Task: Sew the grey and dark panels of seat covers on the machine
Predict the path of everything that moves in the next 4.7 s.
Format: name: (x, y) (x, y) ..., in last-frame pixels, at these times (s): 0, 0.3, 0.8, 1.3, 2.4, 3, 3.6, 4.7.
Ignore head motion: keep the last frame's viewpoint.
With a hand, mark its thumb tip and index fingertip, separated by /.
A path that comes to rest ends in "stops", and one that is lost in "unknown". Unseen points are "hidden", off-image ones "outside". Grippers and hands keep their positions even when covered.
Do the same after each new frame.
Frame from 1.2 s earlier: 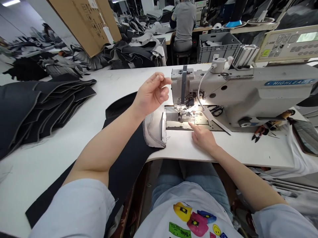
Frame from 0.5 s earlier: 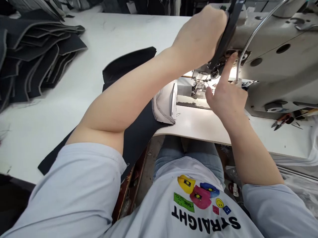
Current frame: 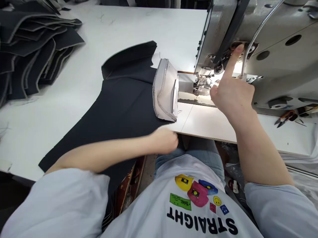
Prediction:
orange-handled thread snips: (285, 118) (285, 118) (285, 118) (285, 118) (285, 118) (289, 118) (214, 113) (206, 102)
left hand: (169, 144)/(167, 145) (164, 164)/(164, 166) (202, 86)/(208, 83) (210, 64)/(203, 79) (201, 81)/(198, 90) (200, 100)/(198, 103) (199, 96)/(197, 98) (194, 93)/(193, 96)
right hand: (209, 78)/(234, 47) (226, 79)/(221, 61) (205, 109)/(196, 106) (204, 114)/(196, 117) (197, 117)/(196, 121) (289, 124)/(277, 114) (214, 108)/(208, 113) (202, 95)/(202, 102)

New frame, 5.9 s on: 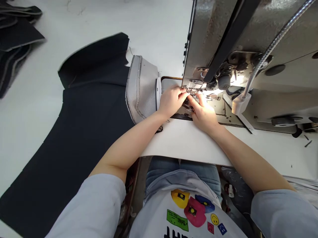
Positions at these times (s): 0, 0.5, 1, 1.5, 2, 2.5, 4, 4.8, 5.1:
orange-handled thread snips: (192, 110) (192, 113) (196, 123) (191, 119) (188, 118) (187, 118) (187, 113) (190, 132) (194, 133)
left hand: (185, 93)/(185, 95) (186, 94)/(187, 94) (188, 109)/(194, 107) (180, 94)/(180, 102) (180, 95)/(181, 102) (178, 96)/(181, 103) (183, 95)/(185, 101) (179, 97)/(182, 101) (179, 96)/(180, 95)
right hand: (194, 111)/(187, 95) (197, 113)/(188, 96) (204, 122)/(190, 108) (202, 120)/(189, 110) (202, 121)/(189, 111) (201, 121)/(189, 110) (199, 114)/(188, 100) (198, 128)/(186, 116) (199, 128)/(187, 117)

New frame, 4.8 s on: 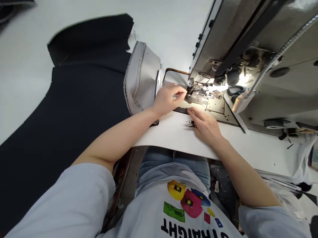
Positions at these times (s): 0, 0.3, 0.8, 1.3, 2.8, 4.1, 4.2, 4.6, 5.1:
orange-handled thread snips: (192, 124) (193, 123) (203, 107) (208, 106) (201, 116) (201, 116) (202, 116) (201, 116) (206, 111)
left hand: (183, 91)/(185, 95) (182, 90)/(183, 89) (187, 107)/(187, 109) (191, 106)/(197, 106) (181, 90)/(181, 97) (180, 90)/(181, 96) (180, 90)/(181, 96) (180, 90)/(182, 96) (188, 97)/(188, 103)
right hand: (197, 123)/(187, 110) (198, 123)/(187, 111) (194, 108)/(188, 102) (193, 106)/(194, 107) (196, 114)/(193, 113) (196, 114)/(193, 113) (197, 114)/(193, 113) (196, 114)/(192, 113) (197, 109)/(195, 103)

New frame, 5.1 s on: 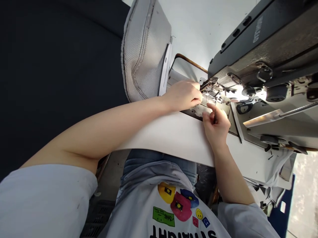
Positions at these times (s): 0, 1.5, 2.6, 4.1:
orange-handled thread snips: (214, 118) (204, 110) (198, 118) (198, 119)
left hand: (197, 98)/(195, 104) (199, 99)/(197, 105) (192, 87)/(192, 94) (193, 85)/(192, 94)
right hand: (204, 113)/(203, 107) (204, 100)/(204, 112) (194, 118)/(194, 115) (196, 119)/(194, 115)

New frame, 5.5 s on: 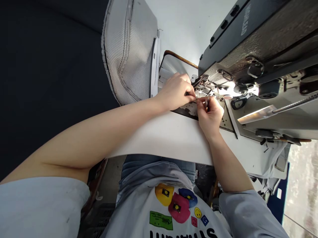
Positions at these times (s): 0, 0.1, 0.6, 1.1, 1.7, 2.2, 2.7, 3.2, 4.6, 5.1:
dark seat cover panel with grey section: (55, 73) (55, 73) (55, 73) (55, 73) (55, 73) (55, 73) (55, 73) (55, 73) (17, 84) (108, 105)
orange-handled thread snips: (207, 106) (209, 105) (199, 108) (199, 106) (200, 106) (197, 116) (197, 116) (196, 111) hidden (236, 133)
left hand: (192, 97)/(192, 98) (192, 95)/(191, 98) (191, 94)/(191, 99) (191, 96)/(189, 102) (190, 94)/(190, 100) (183, 86)/(186, 91) (184, 85)/(186, 91) (187, 86)/(187, 92) (143, 95)/(145, 93) (176, 109)/(184, 103)
right hand: (198, 100)/(199, 104) (202, 99)/(201, 103) (198, 98)/(197, 108) (198, 96)/(198, 108) (202, 98)/(198, 108) (194, 115)/(191, 113) (195, 116)/(192, 114) (198, 112)/(192, 94) (206, 135)/(210, 125) (177, 129)/(178, 116)

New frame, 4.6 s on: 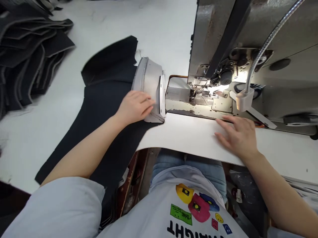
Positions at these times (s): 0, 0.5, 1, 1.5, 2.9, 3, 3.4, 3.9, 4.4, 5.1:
dark seat cover panel with grey section: (107, 109) (133, 112) (136, 112) (137, 109) (143, 108) (143, 108) (140, 105) stops
left hand: (153, 106)/(157, 105) (180, 111)/(188, 106) (185, 111)/(192, 109) (187, 110)/(192, 109) (186, 125)/(189, 113) (184, 121)/(188, 114) (177, 107)/(169, 110) (180, 111)/(182, 113) (187, 119)/(188, 113) (189, 113)/(190, 111)
right hand: (215, 130)/(216, 120) (185, 127)/(184, 117) (191, 125)/(188, 116) (193, 124)/(189, 116) (196, 124)/(190, 123) (199, 121)/(192, 120) (184, 109)/(191, 108) (196, 102)/(194, 105) (210, 113)/(207, 113) (193, 121)/(191, 119)

